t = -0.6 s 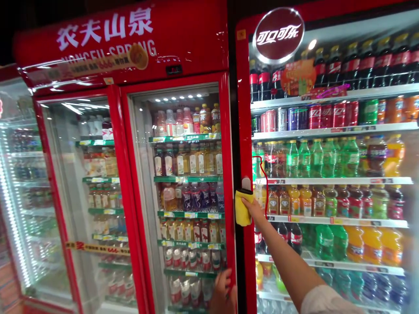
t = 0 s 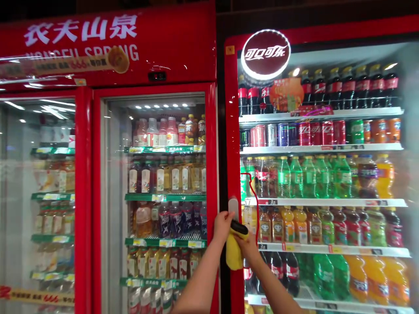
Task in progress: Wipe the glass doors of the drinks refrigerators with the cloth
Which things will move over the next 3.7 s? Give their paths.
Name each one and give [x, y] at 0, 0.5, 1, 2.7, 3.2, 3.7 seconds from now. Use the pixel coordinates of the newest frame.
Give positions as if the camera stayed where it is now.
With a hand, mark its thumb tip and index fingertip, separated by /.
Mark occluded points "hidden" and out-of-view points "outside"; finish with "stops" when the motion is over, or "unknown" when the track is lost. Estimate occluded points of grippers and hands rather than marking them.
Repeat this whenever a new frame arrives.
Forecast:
yellow and black cloth: [235, 245] [234, 253] [254, 313] hidden hidden hidden
red-framed Coca-Cola fridge glass door: [324, 196] [324, 199] [333, 208] hidden hidden hidden
left hand: [235, 212]/[230, 222] [235, 216]/[230, 226] [240, 255]/[245, 251] unknown
right hand: [233, 235]/[234, 231] [231, 239]/[231, 231] [252, 293]/[254, 279] unknown

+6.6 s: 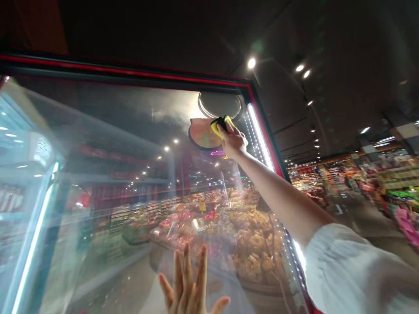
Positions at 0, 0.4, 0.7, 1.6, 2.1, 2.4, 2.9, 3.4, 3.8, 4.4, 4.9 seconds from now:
yellow and black cloth: [221, 126] [238, 133] [227, 132] [214, 115] [205, 118] [212, 131] [195, 138] [189, 141] [165, 137] [146, 133] [144, 128]
red-framed Coca-Cola fridge glass door: hidden [153, 217] [161, 210] [163, 208] [161, 217] [166, 224] [164, 230] [152, 225] [149, 231] [152, 235] [154, 231]
right hand: [225, 140]/[218, 126] [242, 144]/[236, 131] [230, 148]/[222, 135] [219, 130]/[212, 117] [209, 132]/[203, 119] [218, 144]/[207, 131] [199, 153]/[188, 139] [196, 154]/[187, 136] [171, 151]/[161, 137] [148, 145]/[138, 132] [142, 136]/[133, 125]

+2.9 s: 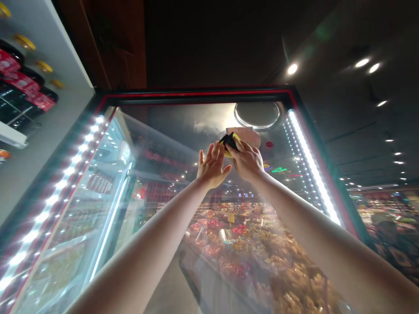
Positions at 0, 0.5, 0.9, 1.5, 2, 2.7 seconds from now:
yellow and black cloth: [230, 143] [224, 146] [204, 142] [190, 138] [188, 134] [173, 135]
red-framed Coca-Cola fridge glass door: [196, 227] [188, 220] [185, 224] [188, 228] [190, 225] [195, 225]
left hand: [228, 163]/[223, 143] [220, 159]/[220, 141] [201, 158]/[202, 142] [183, 157]/[185, 141] [180, 151]/[182, 137] [164, 152]/[168, 139]
right hand: [232, 157]/[223, 144] [230, 159]/[223, 141] [208, 154]/[201, 142] [190, 149]/[184, 137] [186, 141]/[181, 132] [168, 142]/[163, 133]

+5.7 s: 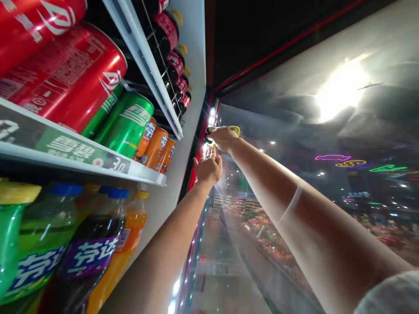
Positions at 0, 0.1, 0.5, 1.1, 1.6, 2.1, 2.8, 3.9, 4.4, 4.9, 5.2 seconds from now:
yellow and black cloth: hidden hidden [217, 139] [225, 162] [221, 159] [223, 154] [265, 141] [357, 135] outside outside outside
red-framed Coca-Cola fridge glass door: [298, 209] [298, 209] [298, 209] [298, 209] [298, 209] [298, 209] [298, 209] outside outside outside outside
left hand: [218, 155]/[218, 148] [217, 157]/[217, 150] [216, 159]/[212, 151] [222, 182]/[219, 174] [216, 181]/[213, 171] [218, 173]/[215, 165] [259, 159]/[254, 148] [348, 166]/[339, 134] [399, 156]/[399, 129] [413, 156]/[392, 130] outside/[405, 144]

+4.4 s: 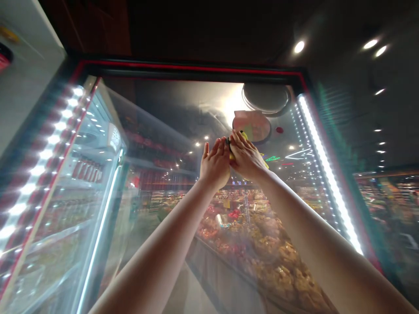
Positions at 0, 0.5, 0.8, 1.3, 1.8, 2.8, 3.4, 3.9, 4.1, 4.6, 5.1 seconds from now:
yellow and black cloth: [240, 143] [258, 141] [256, 161] [268, 163] [273, 162] [285, 182] [301, 206] [292, 201] [276, 180] [268, 178] [261, 177]
red-framed Coca-Cola fridge glass door: [196, 214] [195, 210] [194, 203] [205, 192] [220, 185] [234, 191] [225, 197] [216, 203] [212, 205] [204, 216] [185, 219]
left hand: [227, 160]/[231, 142] [232, 161]/[228, 142] [239, 171]/[233, 153] [256, 175]/[253, 156] [260, 178]/[258, 157] [269, 190]/[270, 169] [267, 213]/[267, 191] [260, 218]/[259, 196] [253, 216]/[252, 194] [241, 224]/[240, 201] [218, 225]/[217, 202]
right hand: [231, 158]/[226, 137] [253, 151]/[245, 136] [255, 176]/[244, 161] [267, 177]/[257, 161] [273, 175]/[264, 160] [286, 195]/[278, 176] [305, 222]/[297, 201] [297, 215]/[286, 199] [279, 191]/[272, 174] [268, 190]/[261, 172] [262, 188]/[256, 169]

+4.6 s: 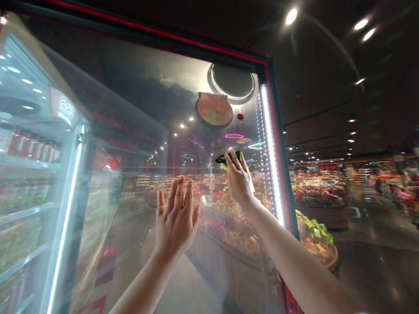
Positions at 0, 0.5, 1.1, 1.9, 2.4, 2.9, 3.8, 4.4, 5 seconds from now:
yellow and black cloth: [232, 160] [224, 159] [204, 159] [164, 195] [152, 196] [138, 188] [126, 171] [101, 173] [72, 179]
red-framed Coca-Cola fridge glass door: [149, 196] [131, 200] [122, 204] [119, 217] [124, 226] [127, 226] [126, 228] [126, 226] [114, 227]
left hand: [196, 204]/[192, 181] [174, 205]/[169, 183] [149, 204]/[137, 181] [127, 214]/[108, 189] [99, 219]/[74, 195] [83, 220]/[58, 195] [34, 235]/outside outside outside
right hand: [231, 172]/[225, 154] [224, 170]/[219, 151] [202, 167]/[199, 149] [167, 208]/[149, 192] [151, 208]/[130, 194] [132, 204]/[112, 189] [122, 183]/[102, 167] [89, 184]/[68, 169] [45, 189]/[28, 175]

